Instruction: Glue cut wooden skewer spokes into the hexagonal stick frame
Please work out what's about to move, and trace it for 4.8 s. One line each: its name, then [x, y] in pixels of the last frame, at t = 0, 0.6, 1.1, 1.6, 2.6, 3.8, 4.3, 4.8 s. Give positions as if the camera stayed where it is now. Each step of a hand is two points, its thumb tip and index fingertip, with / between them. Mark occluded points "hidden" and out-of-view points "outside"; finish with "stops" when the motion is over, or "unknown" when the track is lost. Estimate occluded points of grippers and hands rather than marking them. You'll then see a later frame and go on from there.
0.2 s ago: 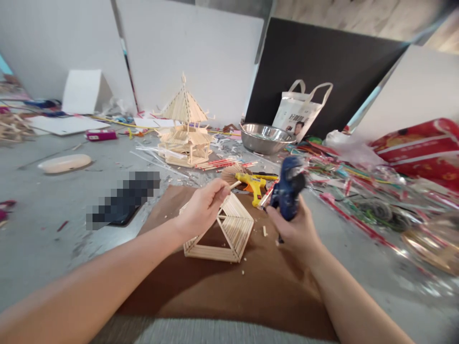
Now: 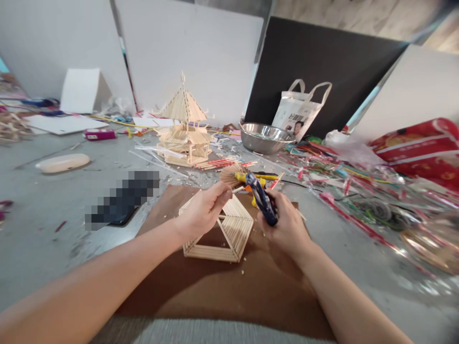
blue cutting pliers: [261, 198] [255, 204] [255, 204] [255, 204] [256, 204] [252, 202] [259, 196] [268, 189]
short wooden stick: [234, 191] [234, 194] [234, 194] [234, 194] [235, 194] [233, 193] [235, 196] [216, 232]
left hand: [230, 195]/[230, 201] [233, 203]/[239, 202] [235, 203]/[243, 201] [235, 202]/[242, 202] [235, 203]/[246, 199] [234, 198]/[240, 200] [232, 198]/[232, 204] [221, 233]/[220, 234]
right hand: [262, 215]/[263, 193] [258, 221]/[256, 200] [259, 220]/[255, 201] [258, 220]/[255, 201] [259, 221]/[255, 202] [256, 219]/[256, 209] [259, 210]/[261, 208] [265, 203]/[268, 197]

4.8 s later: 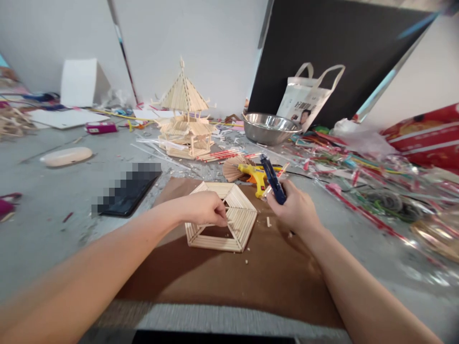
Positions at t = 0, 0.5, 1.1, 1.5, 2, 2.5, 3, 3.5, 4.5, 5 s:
blue cutting pliers: [273, 180] [267, 183] [265, 186] [264, 186] [263, 186] [262, 187] [263, 186] [257, 195] stops
short wooden stick: [219, 223] [220, 233] [220, 234] [221, 234] [221, 234] [221, 234] [219, 228] [234, 190] stops
left hand: [225, 224]/[223, 225] [226, 235]/[223, 237] [224, 235]/[222, 236] [224, 236]/[223, 238] [224, 236]/[223, 239] [224, 237]/[224, 238] [229, 226]/[226, 229] [237, 193]/[239, 196] [236, 196]/[234, 205] [236, 197]/[237, 203]
right hand: [270, 194]/[273, 188] [266, 197]/[269, 188] [265, 198]/[268, 188] [264, 200]/[268, 188] [263, 200]/[266, 188] [262, 201]/[266, 186] [263, 200]/[266, 185] [259, 208]/[257, 187] [258, 210]/[256, 192] [258, 210]/[256, 192]

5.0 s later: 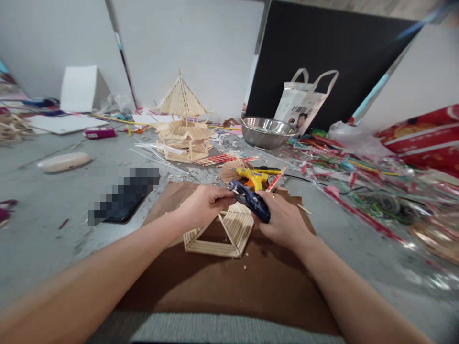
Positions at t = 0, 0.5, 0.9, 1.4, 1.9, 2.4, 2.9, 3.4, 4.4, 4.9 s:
blue cutting pliers: [252, 201] [253, 201] [252, 201] [253, 201] [252, 202] [251, 202] [252, 201] [263, 188] [256, 193] [264, 189]
short wooden stick: [231, 194] [231, 194] [230, 194] [230, 194] [230, 194] [230, 194] [231, 197] [219, 229] [215, 241] [215, 241]
left hand: [233, 201]/[235, 208] [233, 201]/[234, 208] [233, 201]/[230, 210] [233, 201]/[232, 210] [232, 201]/[237, 204] [233, 199]/[235, 205] [233, 198]/[235, 203] [228, 227]/[225, 230] [223, 242]/[223, 243] [224, 242]/[222, 244]
right hand: [256, 214]/[253, 196] [257, 214]/[254, 196] [256, 216]/[252, 197] [256, 216]/[253, 196] [256, 216]/[254, 203] [256, 216]/[257, 211] [256, 214]/[260, 210] [265, 200]/[269, 193] [260, 206]/[265, 197] [266, 200]/[271, 185]

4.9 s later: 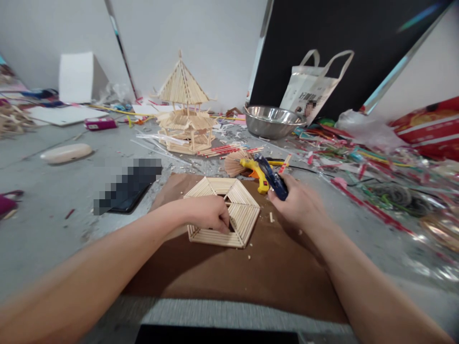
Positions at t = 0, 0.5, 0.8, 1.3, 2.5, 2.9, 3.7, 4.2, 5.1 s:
blue cutting pliers: [273, 178] [317, 176] [314, 186] stops
yellow hot glue gun: [256, 169] [256, 169] [256, 169] [261, 169] [273, 179] [265, 190] [266, 191] [267, 188] [277, 174]
short wooden stick: [219, 231] [219, 231] [222, 217] [223, 186] [213, 169] [215, 170] [214, 167] [216, 168] [227, 182]
left hand: [228, 233]/[226, 234] [225, 230]/[223, 232] [228, 217]/[225, 219] [226, 184]/[227, 185] [214, 165]/[213, 169] [215, 165]/[214, 169] [217, 165]/[216, 169] [219, 166]/[217, 170] [232, 181]/[232, 183]
right hand: [271, 191]/[276, 176] [303, 182]/[330, 181] [290, 175]/[292, 168] [271, 187]/[273, 180] [260, 201]/[258, 195] [255, 204]/[257, 202] [256, 206]/[261, 203] [257, 204]/[257, 196] [263, 192]/[262, 178]

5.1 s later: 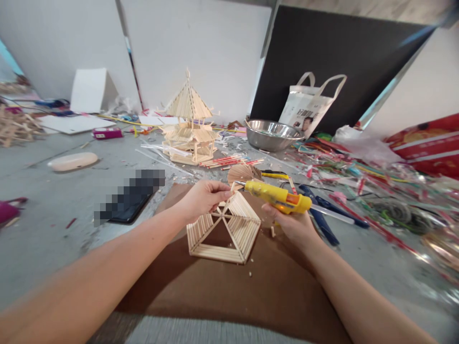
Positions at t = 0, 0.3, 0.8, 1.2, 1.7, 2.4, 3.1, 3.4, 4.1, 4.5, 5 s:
yellow hot glue gun: [279, 197] [279, 197] [278, 197] [288, 189] [285, 189] [283, 189] stops
short wooden stick: [229, 195] [229, 195] [229, 194] [227, 207] [222, 237] [219, 243] stops
left hand: [233, 195]/[234, 196] [233, 194]/[233, 197] [234, 193]/[233, 196] [232, 205]/[233, 208] [227, 237]/[232, 239] [225, 246]/[228, 247] stops
right hand: [264, 206]/[263, 192] [263, 206]/[263, 191] [262, 208]/[262, 196] [271, 199]/[274, 200] [269, 199]/[272, 199] [268, 201]/[269, 197] [266, 202]/[271, 201] [266, 203]/[271, 201] [266, 203]/[270, 201] [266, 203]/[270, 200] [266, 202]/[266, 197]

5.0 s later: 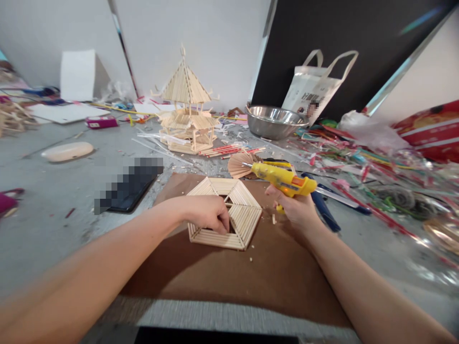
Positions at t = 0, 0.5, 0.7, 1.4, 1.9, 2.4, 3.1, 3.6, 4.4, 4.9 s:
yellow hot glue gun: [283, 179] [283, 179] [283, 179] [298, 166] [287, 167] [267, 171] stops
chopsticks in red and clear wrapper: hidden hidden hidden hidden hidden [297, 176] [297, 176] [299, 180] [292, 169] [278, 188]
left hand: [224, 235]/[228, 236] [223, 234]/[227, 235] [224, 234]/[227, 236] [229, 197]/[226, 203] [213, 180]/[213, 182] [204, 177]/[205, 178] [197, 171]/[198, 169] [204, 164]/[205, 161] [233, 188]/[234, 180] [244, 201]/[240, 208]
right hand: [268, 189]/[268, 184] [267, 189]/[268, 184] [267, 189]/[268, 183] [280, 186]/[283, 191] [277, 186]/[285, 177] [271, 185]/[273, 181] [273, 186]/[272, 185] [297, 188]/[300, 188] [280, 181]/[283, 177] [283, 183]/[278, 180]

